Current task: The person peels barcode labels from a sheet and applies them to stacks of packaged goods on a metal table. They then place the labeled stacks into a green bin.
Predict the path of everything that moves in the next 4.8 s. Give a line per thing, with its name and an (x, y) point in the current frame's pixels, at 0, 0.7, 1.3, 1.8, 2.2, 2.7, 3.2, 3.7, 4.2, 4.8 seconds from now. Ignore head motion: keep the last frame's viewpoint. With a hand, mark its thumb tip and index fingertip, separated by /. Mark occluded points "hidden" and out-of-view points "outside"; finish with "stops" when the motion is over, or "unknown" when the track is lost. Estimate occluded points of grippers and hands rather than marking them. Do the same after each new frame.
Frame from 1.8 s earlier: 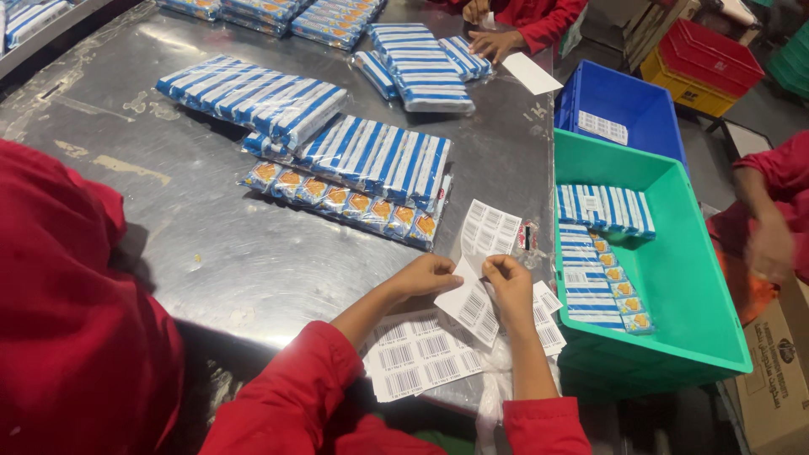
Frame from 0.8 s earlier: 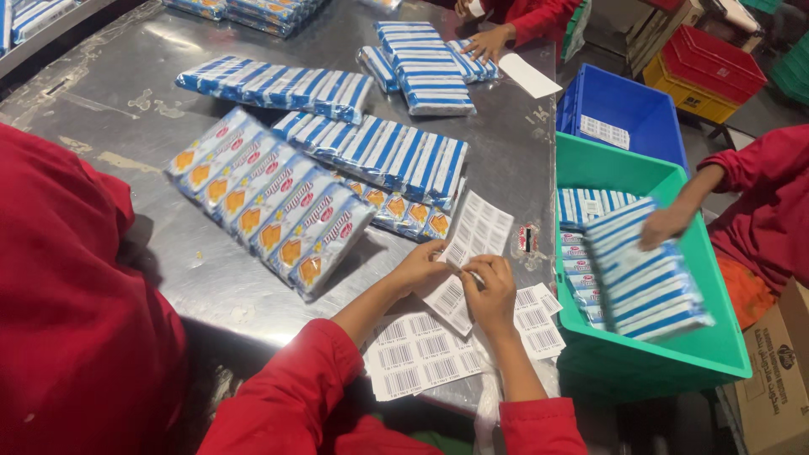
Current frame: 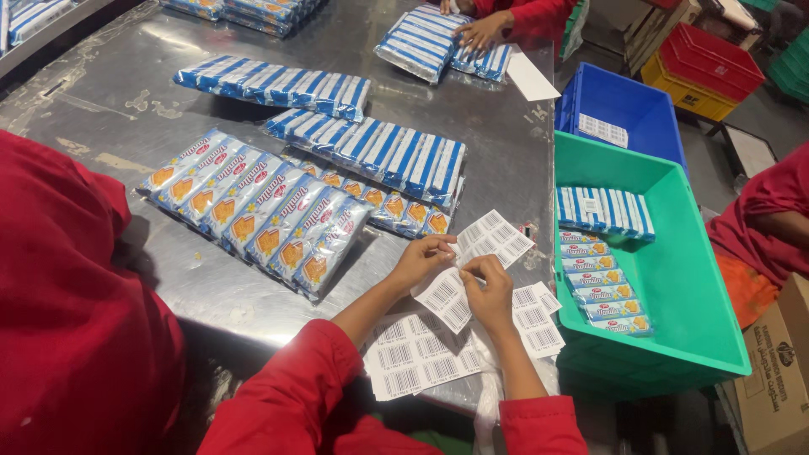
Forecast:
barcode label sheet: (470, 269) (472, 275) (475, 273) (477, 279) (488, 289) (483, 284) (482, 281) (497, 315) stops
blue-white striped biscuit multipack: (259, 212) (259, 212) (259, 212) (259, 212) (259, 212) (259, 212) (259, 212) (259, 212) (271, 222) (299, 225)
small barcode label: hidden hidden hidden hidden (471, 265) (486, 259) (497, 257) (500, 257) (485, 266) (489, 254)
left hand: (450, 257)/(451, 259) (454, 264)/(455, 266) (451, 255)/(454, 256) (458, 271)/(455, 240) (457, 294)/(462, 244) (451, 294)/(468, 251) (447, 293)/(467, 253) (441, 263)/(433, 241) (321, 229)/(310, 174) (372, 220)/(353, 191)
right hand: (464, 273)/(466, 270) (463, 273)/(464, 271) (475, 267)/(478, 263) (458, 274)/(461, 269) (480, 265)/(480, 264) (504, 261)/(502, 260) (515, 259)/(514, 257) (519, 260)/(518, 257) (505, 266)/(499, 263) (508, 256)/(503, 251)

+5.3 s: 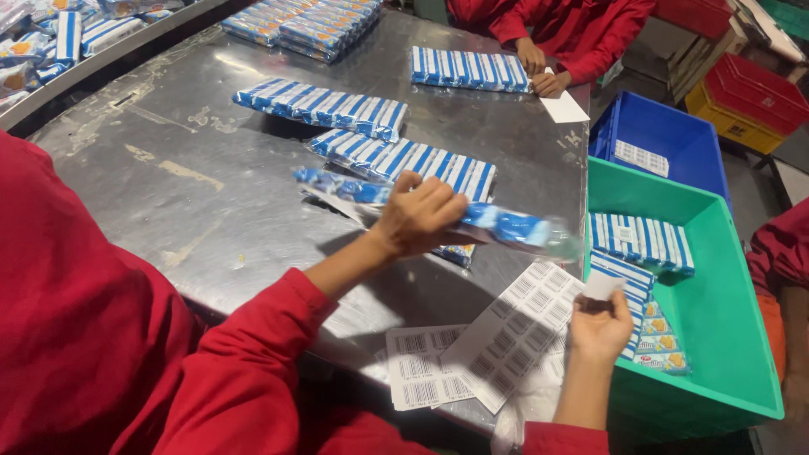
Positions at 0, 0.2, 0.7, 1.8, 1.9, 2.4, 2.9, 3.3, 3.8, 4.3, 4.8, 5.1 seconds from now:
blue-white striped biscuit multipack: (436, 215) (453, 268) (440, 300) (441, 245) (459, 259) (453, 298) (453, 298) (453, 298) (453, 298) (453, 298) (459, 274) (584, 218)
small barcode label: (602, 286) (646, 302) (586, 277) (632, 289) (631, 290) (529, 274) (466, 277) (472, 285) (469, 294) (460, 283) (464, 272) (600, 223)
left hand: (480, 241)/(456, 210) (502, 302)/(512, 282) (508, 364)/(521, 346) (459, 217)/(462, 209) (463, 222)/(466, 214) (357, 179)/(357, 174) (475, 263)/(468, 269) (477, 270)/(477, 264) (475, 283)/(475, 270) (383, 240)/(359, 221) (352, 223)/(354, 202) (422, 197)/(431, 180)
right hand: (620, 292)/(616, 282) (664, 309)/(658, 297) (606, 286)/(610, 283) (652, 299)/(649, 286) (653, 298)/(650, 287) (546, 275)/(552, 270) (477, 285)/(477, 278) (478, 300)/(474, 294) (472, 306)/(468, 303) (542, 285)/(553, 272) (567, 293)/(575, 269) (661, 311)/(675, 286)

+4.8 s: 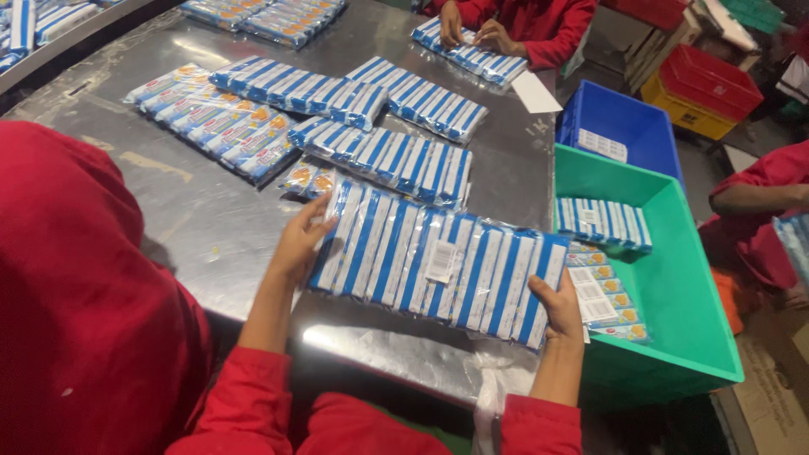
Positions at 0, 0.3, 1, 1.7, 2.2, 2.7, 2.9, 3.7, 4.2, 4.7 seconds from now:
barcode label sheet: (584, 297) (584, 297) (474, 313) (478, 285) (525, 230) (452, 302) (464, 304) (472, 293) (483, 290) (471, 303)
stack of barcode label sheets: (567, 350) (567, 350) (443, 329) (425, 333) (439, 326) (416, 349) stops
blue-white striped biscuit multipack: (436, 263) (553, 205) (610, 286) (610, 286) (610, 286) (610, 286) (610, 286) hidden hidden hidden
small barcode label: (441, 262) (568, 209) hidden hidden hidden hidden hidden hidden hidden hidden
left hand: (327, 217)/(329, 196) (397, 190)/(406, 172) (424, 347)/(430, 304) (410, 275)/(413, 252) (431, 345)/(432, 304) (433, 272)/(440, 277) (445, 283)/(447, 284) (454, 287)/(456, 293) (455, 285)/(454, 289) (450, 285)/(448, 290)
right hand: (540, 278)/(546, 255) (626, 290)/(637, 267) (549, 283)/(565, 276) (568, 278)/(567, 272) (588, 282)/(589, 275) (546, 266)/(545, 265) (548, 269)/(560, 267) (457, 291)/(460, 283) (507, 280)/(507, 278) (522, 279)/(522, 276)

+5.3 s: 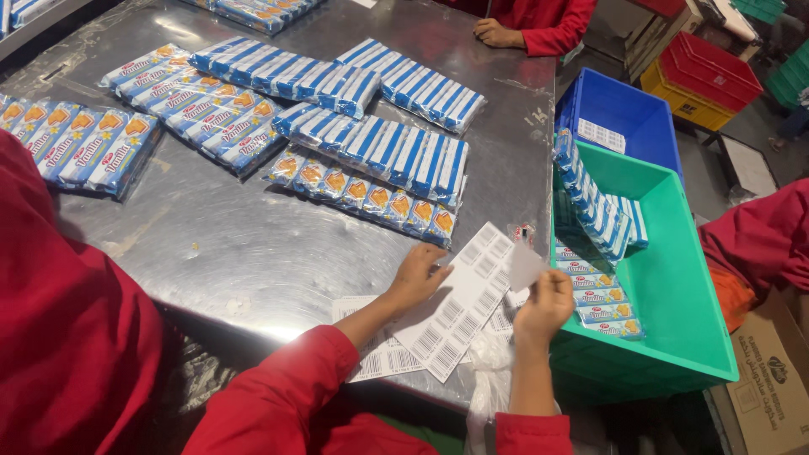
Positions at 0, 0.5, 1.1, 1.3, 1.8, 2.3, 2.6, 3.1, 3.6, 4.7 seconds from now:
small barcode label: (525, 263) (449, 259) (453, 271) (452, 274) (447, 278) (453, 275) (454, 276) (454, 272) (433, 259) (452, 252)
small barcode label: hidden (463, 274) (461, 291) (460, 293) (464, 291) (468, 278) (471, 277) (474, 274) (492, 272) (419, 300)
left hand: (449, 270)/(446, 259) (453, 256)/(451, 273) (458, 268)/(464, 269) (460, 268)/(463, 273) (456, 268)/(461, 267) (455, 273)/(460, 261) (455, 272)/(460, 260) (455, 268)/(458, 256) (440, 252)/(444, 240) (443, 232)/(455, 244)
right hand: (546, 273)/(548, 271) (454, 288)/(461, 274) (476, 273)/(473, 272) (472, 275)/(468, 274) (469, 275)/(469, 270) (466, 278)/(469, 265) (467, 276)/(470, 264) (467, 272)/(473, 260) (483, 270)/(491, 259) (408, 292)/(423, 268)

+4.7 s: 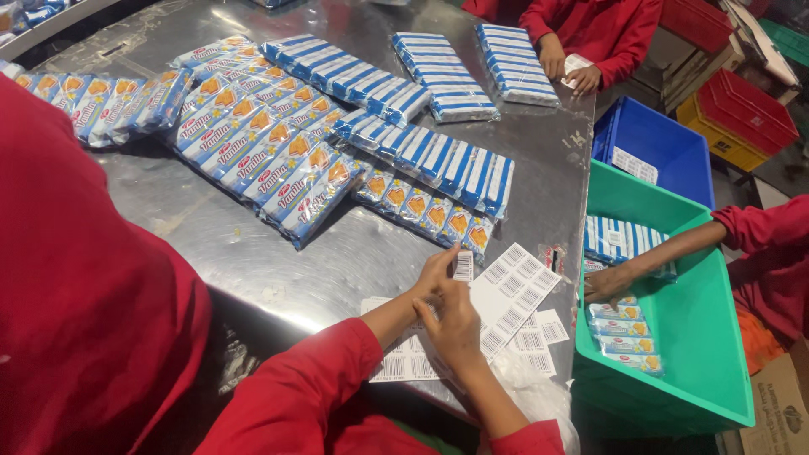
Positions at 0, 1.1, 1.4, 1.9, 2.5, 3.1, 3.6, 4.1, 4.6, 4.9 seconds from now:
blue-white striped biscuit multipack: (425, 159) (425, 159) (425, 159) (418, 165) (414, 165) (445, 176) (450, 304) stops
small barcode label: (464, 265) (468, 281) (476, 280) (488, 283) (483, 289) (595, 295) (566, 275) (464, 279) (459, 266) (459, 283)
small barcode label: (427, 310) (424, 317) (425, 317) (398, 223) (406, 205) (370, 218) (393, 204) (418, 269) (414, 263) (417, 276)
left hand: (457, 245)/(468, 258) (455, 246)/(480, 265) (473, 255)/(477, 255) (414, 164)/(411, 177) (414, 166)/(393, 169) (420, 168)/(420, 150) (460, 185)/(462, 178) (472, 262)/(466, 261) (465, 252)/(457, 253) (463, 271)/(459, 266)
right hand: (418, 300)/(435, 278) (477, 279)/(480, 269) (484, 278)/(483, 268) (497, 286)/(498, 274) (490, 289)/(491, 277) (602, 302)/(613, 295) (574, 278)/(582, 268) (476, 279)/(477, 260) (466, 289)/(466, 278) (468, 302)/(463, 295)

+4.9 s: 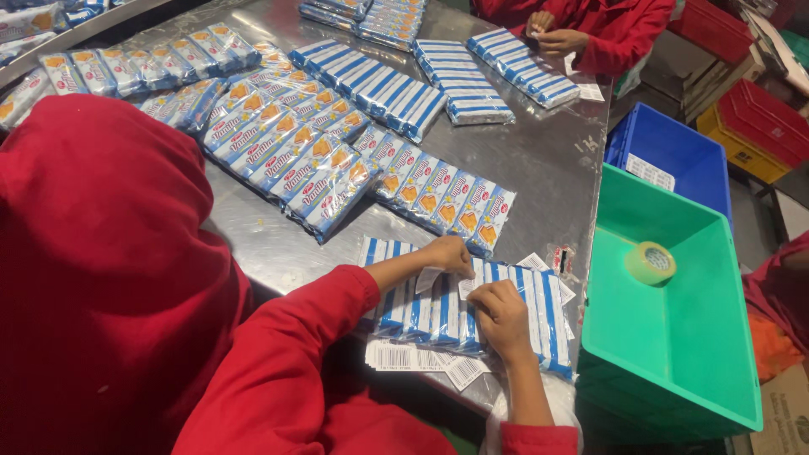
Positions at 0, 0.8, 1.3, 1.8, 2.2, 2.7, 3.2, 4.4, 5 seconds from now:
blue-white striped biscuit multipack: (464, 305) (464, 305) (446, 309) (469, 280) (576, 246) (632, 325) stops
blue-white striped biscuit multipack: hidden (365, 130) (365, 130) (365, 130) (368, 128) (374, 131) (435, 185) (428, 268) (461, 311)
small barcode label: (469, 286) (465, 291) (459, 297) (470, 283) (579, 232) (612, 307) stops
small barcode label: (427, 278) (417, 275) (334, 296) (324, 281) (374, 210) (408, 211) (448, 287) (541, 287) (476, 289)
left hand: (473, 275)/(470, 270) (464, 256)/(452, 238) (361, 222)/(361, 222) (317, 194)/(347, 196) (378, 140)/(382, 149) (419, 166)/(392, 164) (478, 240)/(469, 232) (393, 278)/(402, 254) (463, 269)/(455, 261)
right hand: (478, 305)/(472, 297) (515, 295)/(515, 288) (548, 301)/(556, 317) (582, 299)/(582, 284) (645, 324)/(642, 302) (550, 283)/(556, 277) (461, 293)/(456, 279) (551, 296)/(554, 285) (485, 297)/(481, 286)

